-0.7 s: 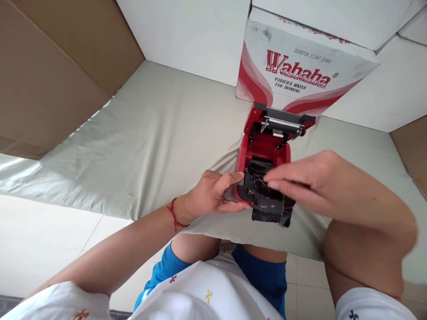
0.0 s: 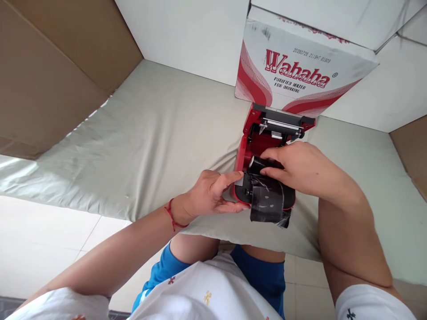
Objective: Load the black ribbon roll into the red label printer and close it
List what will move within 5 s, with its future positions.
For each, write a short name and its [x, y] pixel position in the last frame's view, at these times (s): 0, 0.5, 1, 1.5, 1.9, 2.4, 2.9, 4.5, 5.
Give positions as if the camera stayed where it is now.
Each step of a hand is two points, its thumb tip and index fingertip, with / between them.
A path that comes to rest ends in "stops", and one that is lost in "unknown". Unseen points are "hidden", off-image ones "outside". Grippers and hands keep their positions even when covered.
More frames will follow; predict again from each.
black ribbon roll with narrow core: [263, 165] [315, 168] [311, 206] stops
black ribbon roll with wide core: hidden [292, 180] [292, 169] [319, 211] [266, 167] [262, 170] [264, 168] [264, 192] [264, 192]
left hand: [250, 212]/[246, 177] [251, 213]/[249, 177] [251, 210]/[249, 177] [250, 209]/[247, 176] [251, 208]/[247, 178] [252, 210]/[250, 180] [250, 207]/[253, 192] [252, 204]/[249, 159] [253, 212]/[248, 182]
right hand: [265, 166]/[265, 168] [319, 154]/[312, 163] [293, 179]/[287, 178] [335, 211]/[304, 208] [268, 171]/[263, 172] [265, 168]/[263, 170] [267, 171]/[261, 172] [275, 208]/[279, 212] unknown

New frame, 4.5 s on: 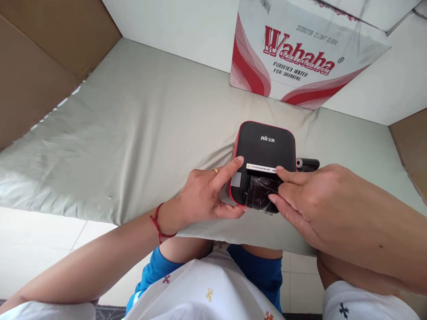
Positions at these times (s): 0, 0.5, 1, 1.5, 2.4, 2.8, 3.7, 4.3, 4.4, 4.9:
black ribbon roll with narrow core: [308, 164] [308, 164] [308, 164] [308, 164] [308, 164] [308, 164] [307, 169] [269, 171] [263, 163] [261, 165]
black ribbon roll with wide core: [261, 192] [261, 192] [261, 192] [260, 169] [326, 150] [293, 162] stops
left hand: [249, 205]/[246, 156] [250, 213]/[244, 181] [248, 211]/[240, 183] [249, 217]/[240, 184] [249, 214]/[243, 181] [249, 213]/[244, 180] [249, 214]/[245, 179] [247, 214]/[243, 180] stops

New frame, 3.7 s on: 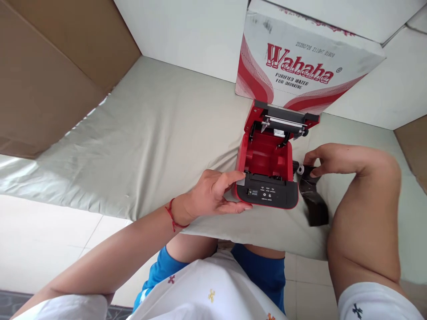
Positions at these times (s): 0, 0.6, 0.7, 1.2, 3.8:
black ribbon roll with narrow core: [309, 172] [271, 170] [266, 164] [264, 166] [264, 168]
left hand: [253, 212]/[249, 179] [252, 212]/[247, 180] [251, 211]/[248, 181] [249, 211]/[248, 179] [255, 211]/[243, 186]
right hand: [313, 171]/[306, 171] [272, 175]/[264, 174] [265, 165]/[261, 165] [266, 163]/[258, 163] unknown

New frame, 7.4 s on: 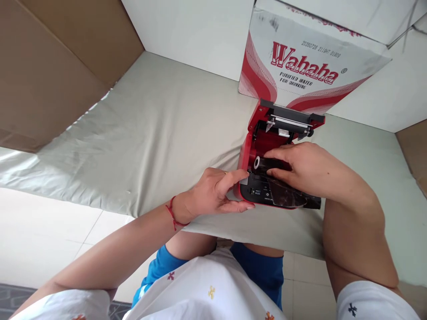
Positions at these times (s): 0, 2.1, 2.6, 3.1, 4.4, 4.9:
black ribbon roll with narrow core: [314, 202] [314, 202] [314, 202] [314, 202] [314, 202] [307, 159]
black ribbon roll with wide core: [268, 165] [269, 187] [269, 187] [269, 187] [304, 165] [299, 176]
right hand: [272, 169]/[264, 167] [298, 211]/[282, 201] unknown

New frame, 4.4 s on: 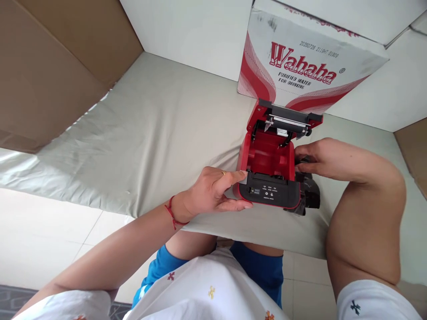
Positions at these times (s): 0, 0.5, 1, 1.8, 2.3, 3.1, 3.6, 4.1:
black ribbon roll with narrow core: [312, 189] [306, 158] [329, 207] [265, 165] [275, 197] stops
black ribbon roll with wide core: [302, 164] [298, 175] stops
right hand: [298, 165]/[292, 166] [305, 161]/[300, 158] [322, 194]/[315, 183] [265, 164]/[266, 167] [304, 123]/[300, 91] [280, 175]/[279, 182] unknown

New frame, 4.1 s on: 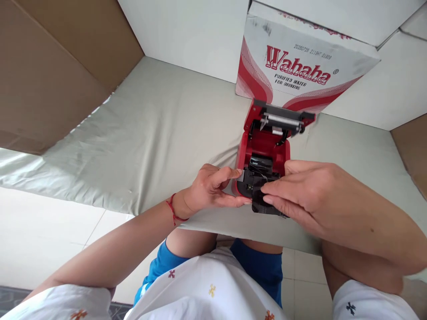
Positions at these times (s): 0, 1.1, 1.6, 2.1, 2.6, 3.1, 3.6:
black ribbon roll with narrow core: [261, 164] [308, 159] [301, 165] [303, 202] stops
black ribbon roll with wide core: [293, 172] [293, 172] [293, 172] [278, 167] [265, 162] stops
left hand: [253, 206]/[241, 181] [250, 207]/[244, 175] stops
right hand: [269, 191]/[265, 199] [311, 163]/[307, 152] [297, 166]/[289, 159] unknown

